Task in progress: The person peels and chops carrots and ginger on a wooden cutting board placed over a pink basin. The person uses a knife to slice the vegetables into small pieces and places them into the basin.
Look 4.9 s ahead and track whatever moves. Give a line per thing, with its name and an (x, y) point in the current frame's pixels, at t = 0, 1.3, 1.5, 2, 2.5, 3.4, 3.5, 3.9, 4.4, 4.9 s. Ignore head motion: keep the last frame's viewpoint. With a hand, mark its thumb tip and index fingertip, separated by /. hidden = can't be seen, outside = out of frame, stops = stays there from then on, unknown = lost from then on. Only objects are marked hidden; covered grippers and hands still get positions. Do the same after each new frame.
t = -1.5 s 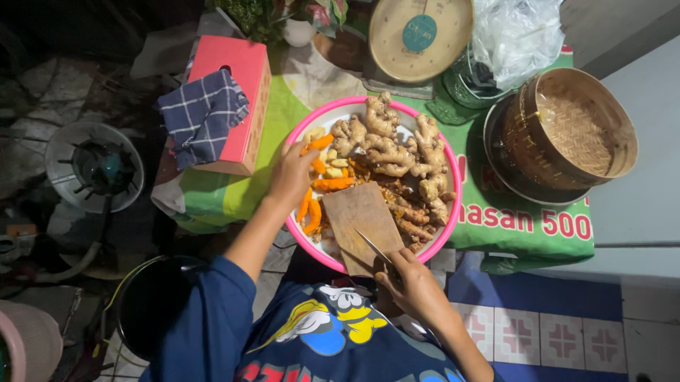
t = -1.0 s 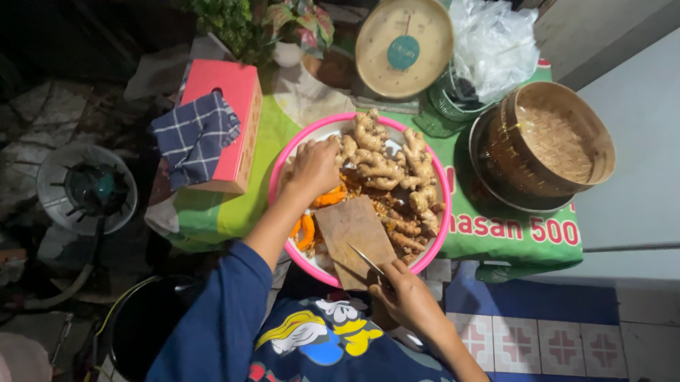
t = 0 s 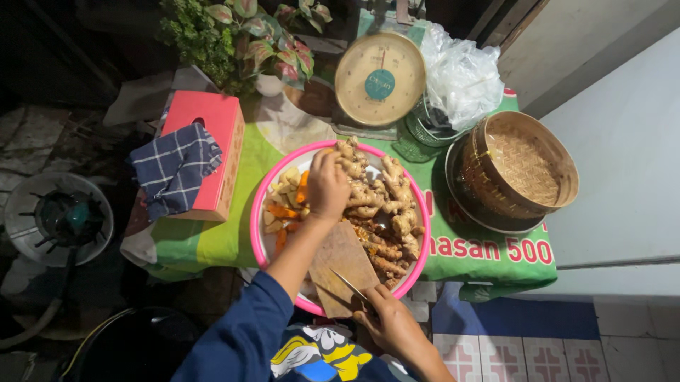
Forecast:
kitchen knife: (354, 290) (352, 287) (350, 289) (358, 293) (338, 307) (351, 282) (352, 284) (340, 283) (353, 268) (343, 266)
wooden cutting board: (342, 265) (342, 265) (342, 265) (342, 265) (326, 260) stops
thick peeled orange root: (282, 241) (282, 241) (282, 241) (282, 241) (282, 241) (282, 241) (282, 245) (283, 262) (309, 256) (330, 247)
knobby ginger root: (346, 162) (360, 171) stops
left hand: (339, 163)/(341, 158) (296, 233)/(287, 193) (301, 226)/(288, 192) (290, 243)/(275, 224) (276, 247)/(277, 235) (283, 243)/(277, 229) (290, 249)/(281, 243) (289, 260)/(290, 246) (305, 258)/(313, 239) (324, 256)/(325, 246)
right hand: (357, 315)/(360, 301) (356, 313)/(360, 298) (353, 317)/(358, 300) (360, 318)/(365, 303) (342, 326)/(352, 293) (364, 313)/(365, 299) (364, 317)/(366, 298) (362, 322)/(357, 289) (367, 306)/(365, 278) (363, 311)/(356, 276)

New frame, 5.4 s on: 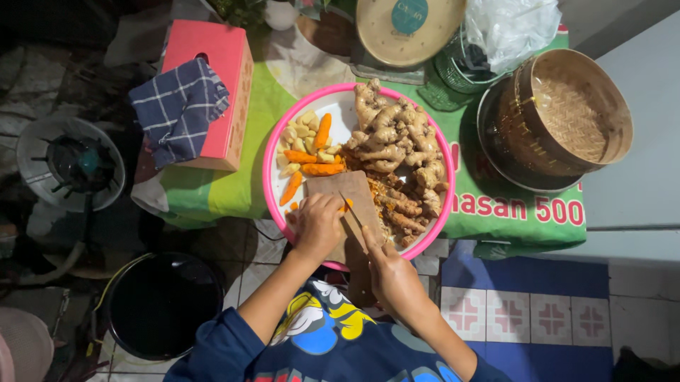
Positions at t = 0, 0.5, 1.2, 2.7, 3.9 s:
kitchen knife: (356, 223) (347, 206) (371, 223) (348, 218) (355, 227)
right hand: (373, 263)/(366, 227) (365, 250)/(357, 216) (388, 276)/(385, 241) (363, 258)/(360, 232) (372, 265)/(369, 243)

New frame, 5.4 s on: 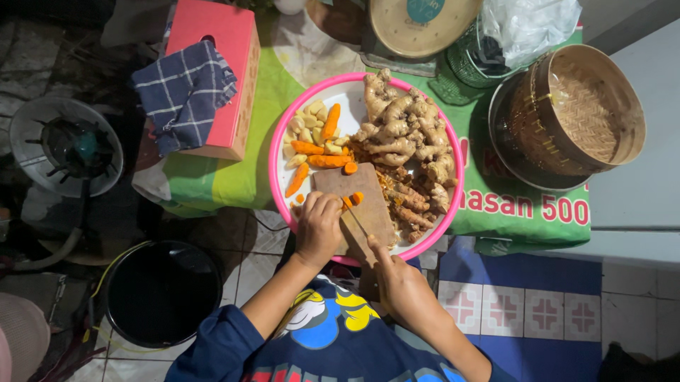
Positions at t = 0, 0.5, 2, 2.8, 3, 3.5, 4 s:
thick peeled orange root: (346, 202) (345, 201) (343, 205) (344, 202) (344, 201) (344, 200) (332, 203)
left hand: (338, 211)/(340, 207) (338, 211)/(339, 208) (342, 212)/(339, 206) (336, 207)/(338, 205) (336, 208)/(338, 206) (335, 209)/(339, 204) (324, 208)/(327, 190)
right hand: (378, 272)/(374, 240) (374, 266)/(369, 236) (370, 258)/(367, 233) (386, 270)/(377, 236) (383, 269)/(374, 238) stops

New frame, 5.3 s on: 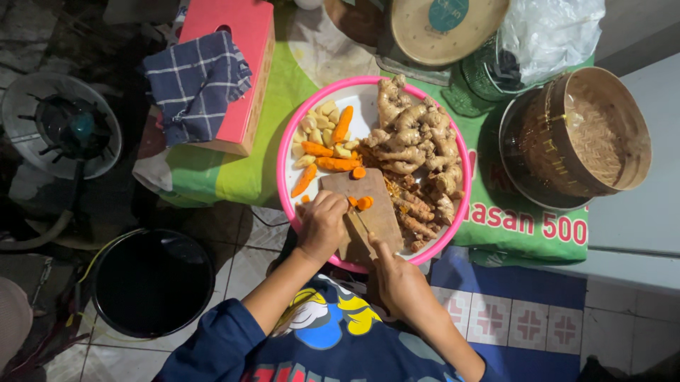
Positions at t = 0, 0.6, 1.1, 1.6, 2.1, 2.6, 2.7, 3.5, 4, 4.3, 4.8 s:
kitchen knife: (361, 229) (369, 234) (359, 231) (355, 231) (352, 224) (384, 217) (399, 216) (351, 219) (363, 224) (392, 209) (372, 215)
slender peeled orange root: (304, 180) (304, 180) (304, 180) (304, 180) (304, 180) (304, 180) (304, 180) hidden hidden hidden (312, 166)
left hand: (340, 210)/(345, 207) (338, 206)/(341, 200) (335, 206)/(337, 206) (335, 206)/(338, 206) (338, 209)/(338, 208) (349, 212)/(340, 184) (355, 219)/(342, 179) (316, 195)/(318, 170) (305, 195)/(312, 164) (303, 199)/(316, 164) (305, 193)/(308, 159)
right hand: (377, 266)/(374, 237) (389, 283)/(387, 260) (378, 271)/(375, 247) (372, 265)/(369, 238) (365, 254)/(363, 234) (400, 255)/(407, 231) (406, 245)/(416, 221) (350, 242)/(351, 219) (366, 248)/(366, 226) (390, 242)/(410, 221) (373, 250)/(384, 228)

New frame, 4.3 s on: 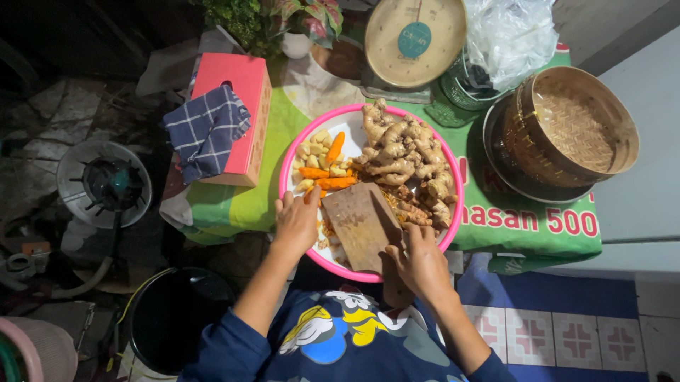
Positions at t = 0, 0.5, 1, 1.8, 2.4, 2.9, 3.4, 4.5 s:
kitchen knife: (387, 218) (369, 225) (378, 230) (376, 237) (373, 229) (371, 228) (367, 225) (369, 234)
wooden cutting board: (363, 226) (363, 226) (354, 229) (356, 236) stops
slender peeled orange root: hidden (312, 189) (348, 213) (363, 214) (360, 215) (357, 217) (357, 219) (352, 218)
left hand: (306, 219)/(314, 186) (306, 214)/(306, 182) (351, 228)/(350, 206) (353, 231)/(361, 213) (355, 221)/(359, 212) (357, 222)/(358, 214) (354, 224)/(358, 214) (352, 223)/(352, 216)
right hand: (389, 249)/(406, 226) (375, 258)/(383, 237) (380, 254)/(382, 239) (365, 271)/(370, 256) (391, 267)/(383, 232) (387, 265)/(379, 233) (387, 261)/(377, 229) (388, 271)/(380, 242)

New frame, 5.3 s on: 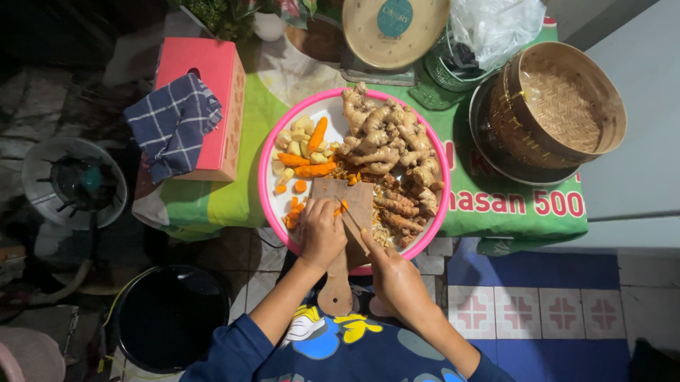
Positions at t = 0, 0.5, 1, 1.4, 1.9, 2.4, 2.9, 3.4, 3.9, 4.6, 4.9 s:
kitchen knife: (354, 225) (350, 219) (334, 198) (350, 221) (363, 211) (353, 208) (337, 208) (360, 208) (354, 229) (352, 226) (348, 223)
slender peeled orange root: (339, 211) (339, 213) (337, 210) (331, 207) (332, 208) (320, 206) (302, 204) (338, 213) stops
left hand: (338, 216)/(338, 208) (336, 216)/(337, 209) (335, 215)/(335, 208) (332, 215)/(330, 198) (332, 216)/(334, 198) (325, 212)/(317, 188) (308, 208)/(292, 188) (340, 218)/(339, 209) stops
right hand: (374, 261)/(365, 233) (373, 256)/(361, 226) (356, 236)/(346, 211) (366, 246)/(363, 220) (384, 240)/(383, 219) (365, 238)/(366, 219) (356, 250)/(350, 226) (374, 238)/(378, 213) (374, 267)/(364, 232) (369, 264)/(363, 236) (365, 260)/(361, 232)

